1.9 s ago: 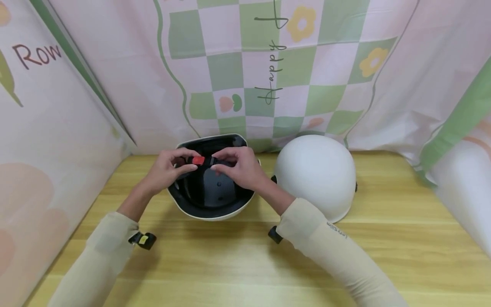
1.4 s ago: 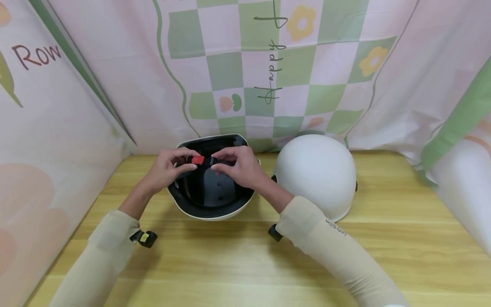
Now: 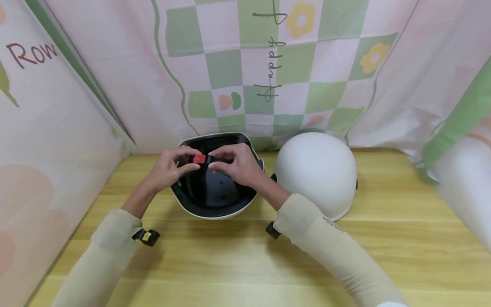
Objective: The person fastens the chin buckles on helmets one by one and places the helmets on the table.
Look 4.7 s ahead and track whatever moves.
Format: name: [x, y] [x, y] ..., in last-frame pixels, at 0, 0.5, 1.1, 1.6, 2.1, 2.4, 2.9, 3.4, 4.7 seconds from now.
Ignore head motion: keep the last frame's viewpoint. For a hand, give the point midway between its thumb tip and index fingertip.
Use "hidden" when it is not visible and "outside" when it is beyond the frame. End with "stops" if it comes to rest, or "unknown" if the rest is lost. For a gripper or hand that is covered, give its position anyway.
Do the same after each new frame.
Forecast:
left hand: [211, 162] [211, 164] [211, 163] [211, 164] [212, 166] [213, 169] [213, 172] [198, 166] [187, 180]
right hand: [219, 162] [218, 164] [219, 165] [221, 166] [225, 166] [234, 162] [257, 159] [270, 164] [270, 169]

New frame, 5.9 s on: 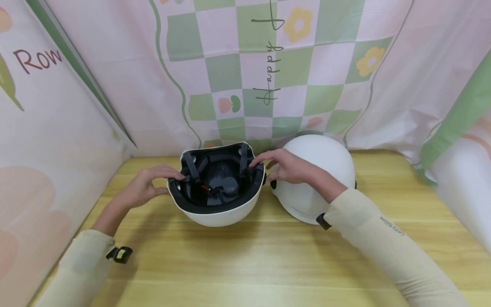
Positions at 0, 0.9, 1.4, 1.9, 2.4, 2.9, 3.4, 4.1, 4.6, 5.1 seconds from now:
white helmet: [217, 184] [216, 189] [215, 193] [215, 195] [216, 191] [215, 180] [216, 177] [214, 177] [214, 179] [215, 181]
left hand: [189, 187] [187, 184] [185, 185] [183, 185] [182, 183] [178, 172] [175, 168] [175, 167] [180, 168] [182, 170]
right hand: [269, 173] [271, 171] [271, 172] [271, 170] [273, 167] [273, 163] [275, 158] [272, 159] [270, 161] [269, 161]

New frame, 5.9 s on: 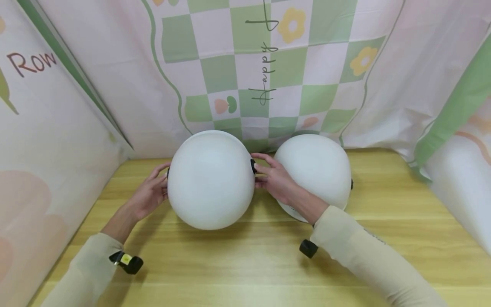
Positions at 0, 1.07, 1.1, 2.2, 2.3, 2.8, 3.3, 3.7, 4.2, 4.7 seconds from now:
right hand: [263, 160] [258, 161] [258, 161] [256, 160] [255, 160] [256, 160] [254, 161] stops

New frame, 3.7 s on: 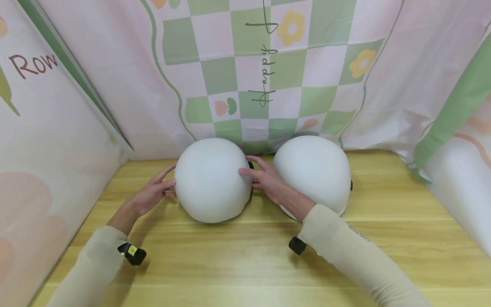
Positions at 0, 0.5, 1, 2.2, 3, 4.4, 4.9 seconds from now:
left hand: [187, 171] [187, 171] [189, 171] [190, 174] [213, 166] [285, 177] [283, 171]
right hand: [253, 163] [252, 164] [252, 165] [254, 170] [276, 169] [362, 162] [362, 167]

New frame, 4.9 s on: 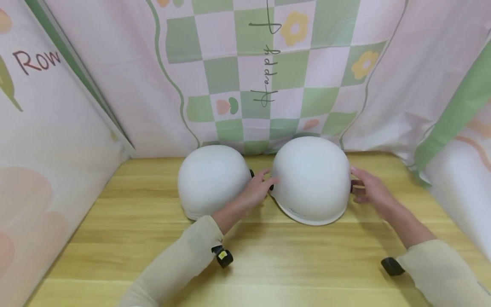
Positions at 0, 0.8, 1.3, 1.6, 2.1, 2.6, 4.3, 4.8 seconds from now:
left hand: [284, 172] [288, 171] [290, 172] [291, 172] [292, 171] [292, 169] [292, 159] [294, 159]

